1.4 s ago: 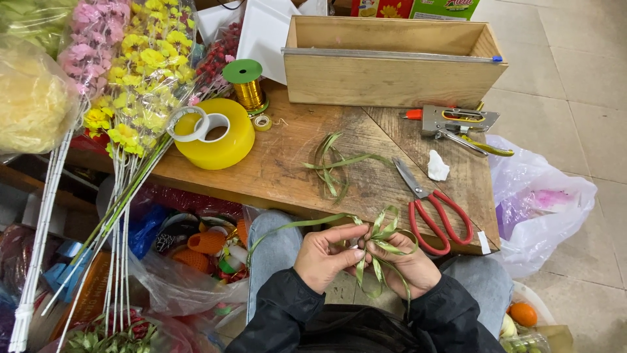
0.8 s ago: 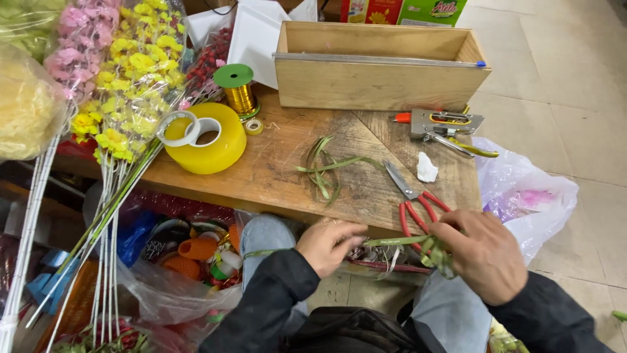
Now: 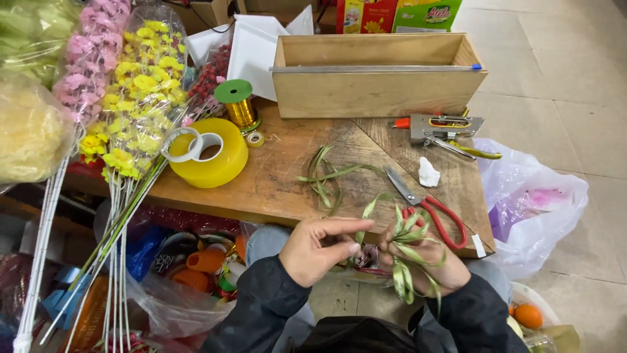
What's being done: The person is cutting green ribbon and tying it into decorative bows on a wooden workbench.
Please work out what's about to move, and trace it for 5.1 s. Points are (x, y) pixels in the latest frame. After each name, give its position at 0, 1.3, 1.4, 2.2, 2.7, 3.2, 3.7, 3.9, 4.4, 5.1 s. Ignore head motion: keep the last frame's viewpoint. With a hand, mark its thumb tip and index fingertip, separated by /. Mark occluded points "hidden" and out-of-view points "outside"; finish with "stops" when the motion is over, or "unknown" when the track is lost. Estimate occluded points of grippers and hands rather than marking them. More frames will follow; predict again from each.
green ribbon bow with long tail: (406, 245) (386, 242) (396, 230) (446, 252) (405, 257) (375, 251) (371, 250) (371, 250) (375, 257) (455, 244)
left hand: (359, 247)/(369, 221) (342, 243)/(350, 217) (340, 257)/(345, 250) (317, 170)/(334, 154) (353, 235)/(355, 224) (355, 263)/(358, 230) (358, 263)/(359, 231) (356, 260)/(361, 231) (353, 265)/(363, 238) (363, 261)/(379, 245)
right hand: (392, 248)/(388, 240) (374, 241)/(373, 221) (392, 232)/(394, 222) (442, 248)/(444, 241) (390, 253)/(392, 247) (366, 255)/(364, 254) (364, 255)/(357, 251) (365, 254)/(363, 246) (369, 258)/(361, 242) (483, 237)/(463, 221)

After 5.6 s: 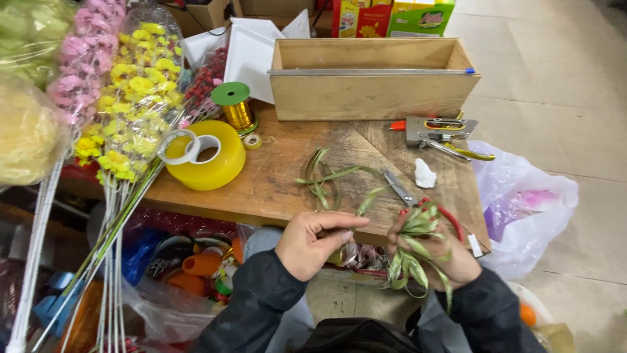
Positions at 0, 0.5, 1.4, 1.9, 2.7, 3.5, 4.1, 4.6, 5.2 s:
green ribbon bow with long tail: (412, 240) (370, 245) (372, 248) (375, 244) (404, 251) (380, 252) (366, 254) (365, 254) (372, 258)
left hand: (352, 235)/(364, 218) (344, 257)/(348, 224) (352, 260)/(354, 226) (336, 246)/(343, 220) (291, 216)/(297, 200) (334, 247)/(333, 228) (345, 266)/(343, 231) (347, 265)/(345, 234) (338, 266)/(345, 248)
right hand: (399, 241)/(397, 230) (357, 245)/(351, 239) (362, 248)/(353, 244) (372, 239)/(366, 230) (404, 241)/(399, 240) (367, 249)/(362, 243) (353, 257)/(348, 255) (354, 257)/(348, 252) (388, 245)/(377, 239)

